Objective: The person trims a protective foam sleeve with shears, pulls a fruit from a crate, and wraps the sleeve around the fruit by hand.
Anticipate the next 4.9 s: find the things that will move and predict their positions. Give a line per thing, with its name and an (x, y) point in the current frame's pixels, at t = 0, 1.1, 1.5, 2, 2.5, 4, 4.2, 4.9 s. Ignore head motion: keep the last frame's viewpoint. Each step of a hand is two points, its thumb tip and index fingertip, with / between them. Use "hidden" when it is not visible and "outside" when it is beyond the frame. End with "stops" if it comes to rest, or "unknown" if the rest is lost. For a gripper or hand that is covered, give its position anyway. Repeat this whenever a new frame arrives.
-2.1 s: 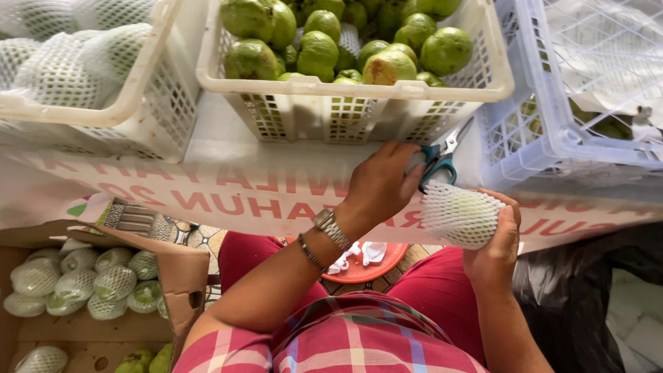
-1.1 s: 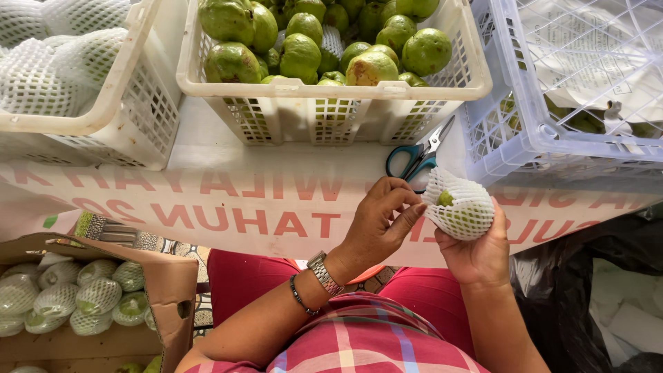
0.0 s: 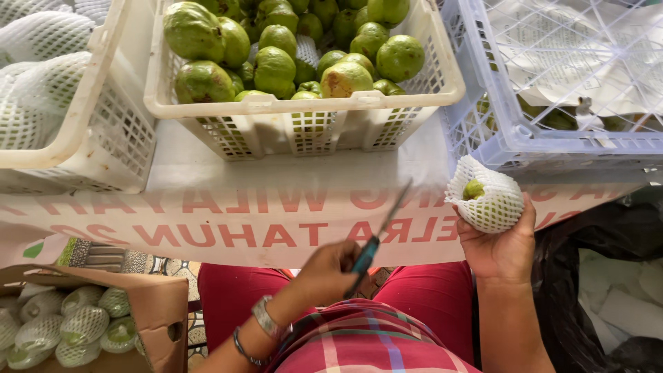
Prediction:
teal-handled scissors: (373, 243) (393, 248) (390, 261) (392, 241) (394, 243) (376, 237) (378, 236) (380, 232)
guava in white foam net: (488, 199) (454, 198) (453, 194) (445, 199) (444, 198) (438, 211) (433, 214) (427, 217)
left hand: (374, 271)/(361, 272) (389, 293)/(387, 283) (397, 285)/(376, 286) (393, 271)/(386, 271) (389, 274)/(385, 282) (368, 278)/(369, 228) (372, 276)/(373, 223) (364, 264)/(375, 236)
right hand: (523, 194)/(495, 180) (498, 204)/(480, 185) (499, 200)/(482, 180) (486, 199)/(465, 183) (483, 195)/(465, 183) (467, 188)/(440, 198) (460, 189)/(434, 201) (453, 194)/(425, 204)

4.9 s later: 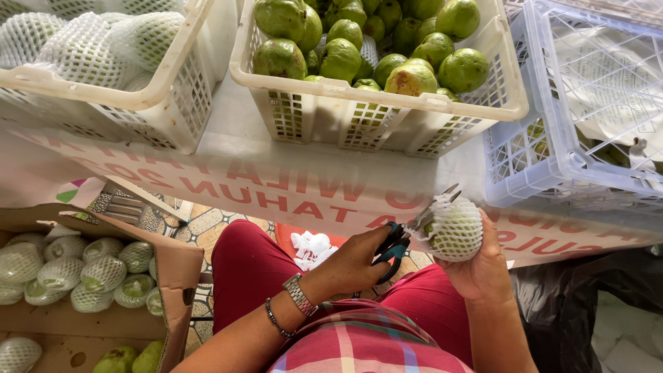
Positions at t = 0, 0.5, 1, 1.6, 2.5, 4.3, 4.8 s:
teal-handled scissors: (406, 234) (402, 226) (452, 164) (436, 176) stops
guava in white foam net: (454, 228) (457, 232) (471, 243) (443, 234) outside hidden hidden
left hand: (386, 263)/(399, 237) (387, 258)/(397, 245) (435, 172)/(442, 171) (439, 256)/(463, 220) outside unknown
right hand: (483, 210)/(454, 215) (493, 208)/(462, 213) (500, 225)/(466, 229) (461, 209)/(434, 205) (369, 176)/(354, 175) (593, 308)/(605, 323) (653, 340)/(648, 326)

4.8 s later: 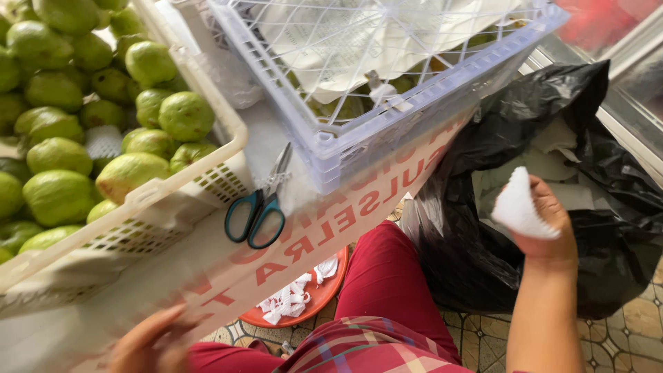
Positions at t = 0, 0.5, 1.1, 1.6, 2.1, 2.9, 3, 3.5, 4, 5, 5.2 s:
white foam net sleeve: (521, 207) (327, 253) (273, 285) (260, 318) (255, 317) (200, 366) (200, 364) outside (208, 370) (206, 340) (218, 335)
green guava: (151, 62) (151, 62) (151, 62) (151, 62) (151, 62) (151, 62) (184, 59) (103, 64) (203, 272) (213, 314) (218, 317)
left hand: (178, 358)/(176, 312) (329, 280)/(301, 233) (241, 293)/(251, 275) (235, 312)/(237, 289) (206, 339)/(231, 319) outside/(185, 340) outside/(180, 339) outside/(150, 363) (185, 372)/(203, 347) (131, 323)/(152, 319) (154, 303)/(175, 310)
right hand: (529, 193)/(521, 184) (345, 237)/(344, 212) (307, 264)/(274, 258) (281, 304)/(256, 283) (275, 273)/(272, 273) (165, 53)/(158, 30) (189, 66)/(173, 32) (123, 60)/(110, 35) (217, 262)/(202, 261) (219, 294)/(190, 299) (222, 288)/(198, 313)

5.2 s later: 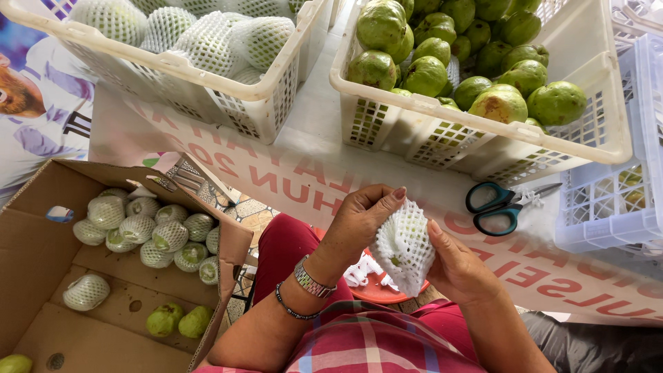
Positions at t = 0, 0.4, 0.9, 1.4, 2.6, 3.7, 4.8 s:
white foam net sleeve: (403, 245) (401, 246) (409, 227) (412, 230) (410, 203) (410, 210) (402, 223)
green guava: (407, 234) (402, 240) (406, 226) (408, 230) (406, 207) (406, 212) (397, 227)
left hand: (400, 187)/(402, 204) (400, 193)/(398, 208) (423, 271)/(407, 189) (418, 263)/(400, 192) (389, 215)/(375, 204) (405, 240)/(399, 202) (399, 235)/(398, 204)
right hand: (431, 221)/(396, 218) (428, 238)/(397, 223) (441, 200)/(404, 203) (449, 209)/(414, 199) (413, 223)/(427, 189) (413, 231)/(427, 197) (408, 242)/(412, 206)

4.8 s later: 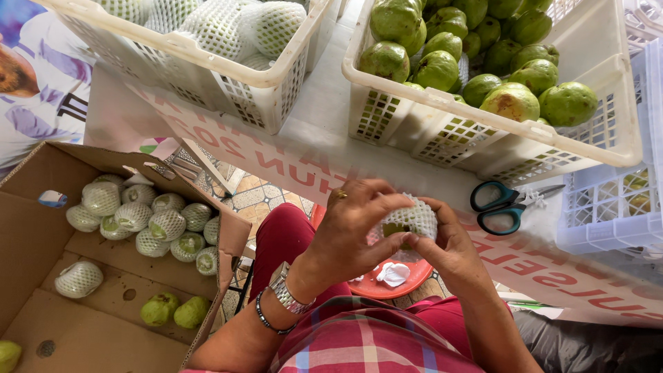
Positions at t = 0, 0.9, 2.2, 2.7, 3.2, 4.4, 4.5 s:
white foam net sleeve: (408, 221) (395, 227) (395, 222) (403, 225) (402, 237) (407, 226) (407, 225)
green guava: (405, 224) (397, 232) (395, 225) (401, 227) (403, 247) (408, 235) (407, 234)
left hand: (407, 232)/(408, 201) (405, 233)/(389, 195) (402, 234)/(388, 195) (399, 239)/(391, 201) (390, 257)/(404, 217) (397, 247)/(390, 203) (399, 249)/(391, 204)
right hand: (411, 240)/(416, 203) (428, 223)/(410, 199) (411, 238)/(417, 218) (448, 220)/(440, 215) (441, 218)/(434, 212) stops

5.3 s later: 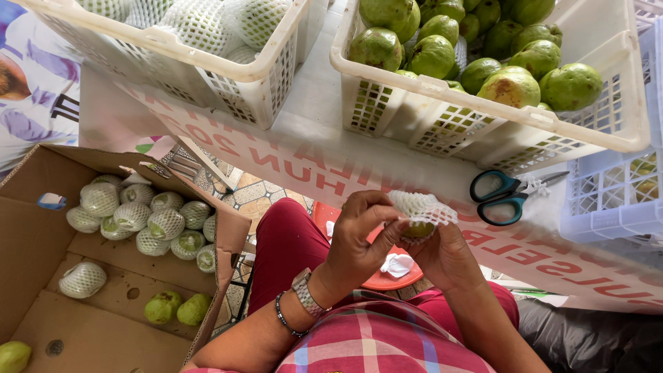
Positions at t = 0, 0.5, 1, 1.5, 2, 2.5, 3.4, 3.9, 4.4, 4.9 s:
white foam net sleeve: (421, 208) (407, 219) (416, 204) (413, 201) (427, 227) (416, 212) (411, 209) (414, 216) (420, 218) (414, 221)
green guava: (417, 223) (407, 235) (411, 219) (404, 216) (399, 229) (402, 215) (399, 208) (411, 215) (419, 219) (419, 219)
left hand: (402, 218)/(402, 212) (386, 180)/(389, 190) (422, 245)/(421, 197) (408, 239)/(411, 198) (388, 234)/(394, 194) (397, 222)/(385, 194) (405, 214)/(380, 195) (414, 218)/(393, 193) (414, 217)/(406, 219) (421, 247)/(415, 190)
right hand: (434, 209)/(411, 201) (436, 232)/(401, 212) (426, 214)/(407, 199) (434, 214)/(435, 204) (442, 206)/(428, 196) (438, 216)/(433, 211) (431, 225)/(433, 210) (404, 236)/(421, 186) (399, 237)/(422, 191) (409, 239)/(432, 201)

